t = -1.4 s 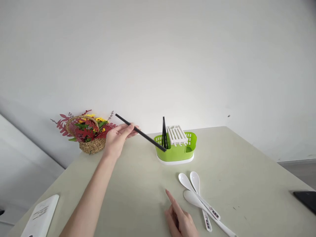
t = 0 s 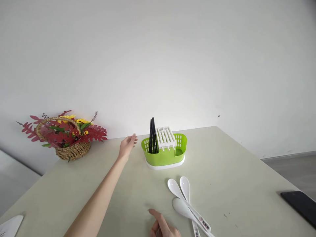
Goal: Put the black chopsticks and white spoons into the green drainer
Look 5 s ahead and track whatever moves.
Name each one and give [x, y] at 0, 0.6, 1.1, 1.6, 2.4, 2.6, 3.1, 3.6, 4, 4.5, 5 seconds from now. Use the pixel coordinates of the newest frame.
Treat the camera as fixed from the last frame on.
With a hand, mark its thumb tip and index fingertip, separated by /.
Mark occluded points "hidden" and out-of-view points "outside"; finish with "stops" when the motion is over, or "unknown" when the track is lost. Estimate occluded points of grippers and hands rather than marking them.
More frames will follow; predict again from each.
white ceramic spoon: [186, 202] [186, 202] [186, 202] [172, 189] [189, 186] [178, 175] [145, 142] [141, 144] [142, 150] hidden hidden
left hand: [137, 134]/[137, 139] [127, 160]/[118, 168] [130, 161]/[122, 170] [131, 162]/[123, 170] [132, 162]/[124, 170] [132, 162]/[124, 170] [133, 163]/[125, 171] [133, 164]/[125, 172] stops

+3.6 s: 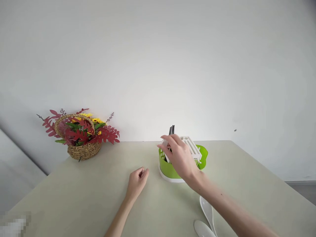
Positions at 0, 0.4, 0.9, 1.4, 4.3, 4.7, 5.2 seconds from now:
white ceramic spoon: [166, 149] [163, 156] hidden hidden [162, 152] stops
white ceramic spoon: [204, 230] [204, 230] [204, 230] [204, 230] hidden [184, 169] [174, 158]
left hand: [148, 170]/[139, 178] [149, 171]/[140, 178] [149, 170]/[141, 177] [150, 171]/[141, 178] [153, 174]/[145, 181] stops
right hand: [161, 144]/[160, 139] [158, 155]/[161, 158] [156, 155]/[152, 148] [159, 168]/[154, 150] unknown

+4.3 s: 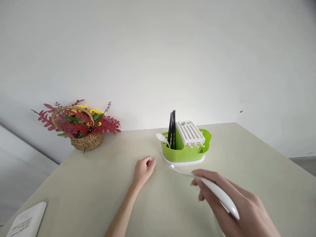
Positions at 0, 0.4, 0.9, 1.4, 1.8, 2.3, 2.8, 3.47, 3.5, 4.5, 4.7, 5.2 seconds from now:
white ceramic spoon: hidden [183, 154] [174, 144] [165, 147] [164, 146] [163, 143] stops
white ceramic spoon: [208, 208] [208, 208] [208, 208] [208, 208] [208, 208] [208, 208] [208, 208] [207, 209] [205, 208] [176, 143] [174, 145] [174, 149]

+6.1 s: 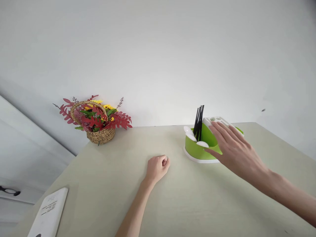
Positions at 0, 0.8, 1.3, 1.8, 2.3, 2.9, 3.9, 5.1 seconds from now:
green plastic drainer: [212, 143] [255, 134] [261, 132] stops
right hand: [207, 146]/[210, 123] [258, 133]/[261, 115] [226, 159]/[220, 141] [202, 159]/[199, 161] [203, 159]/[199, 161] [203, 159]/[199, 161] [203, 160]/[199, 161] [223, 150]/[231, 143]

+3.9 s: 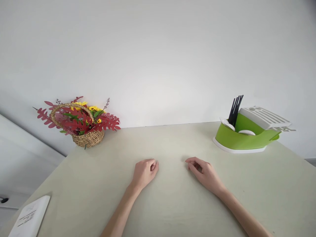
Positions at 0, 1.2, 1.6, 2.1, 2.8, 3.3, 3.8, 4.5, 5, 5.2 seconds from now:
green plastic drainer: [248, 134] [248, 134] [248, 134] [246, 135] [240, 136] [210, 141] [180, 152] [176, 155] [174, 157] [174, 157]
left hand: [156, 163]/[149, 169] [156, 163]/[149, 169] [156, 164]/[149, 170] [156, 165]/[149, 171] [156, 165]/[150, 172] [156, 165]/[149, 171] [154, 167]/[149, 172] [146, 159]/[141, 167] [142, 153]/[138, 164] [141, 153]/[139, 164]
right hand: [190, 164]/[186, 164] [210, 153]/[219, 145] [240, 151]/[262, 147] [239, 152]/[272, 144] [240, 154]/[261, 141] [214, 162]/[229, 146] [189, 184]/[196, 162] [188, 190]/[190, 167] [187, 192]/[187, 170] [192, 194]/[189, 185]

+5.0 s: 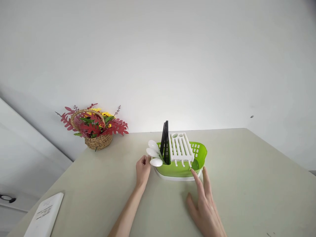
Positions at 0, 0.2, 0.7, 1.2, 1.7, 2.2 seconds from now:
bunch of black chopsticks: [165, 142] [165, 142] [165, 142] [165, 139] [164, 134] hidden
left hand: [150, 155]/[146, 165] [149, 155]/[147, 165] [132, 136]/[136, 142] [174, 124]/[165, 125] [162, 109]/[166, 121] unknown
right hand: [192, 192]/[192, 171] [197, 193]/[194, 184] [194, 194]/[191, 200] [191, 196]/[187, 199] [191, 197]/[186, 200] [190, 199]/[186, 202]

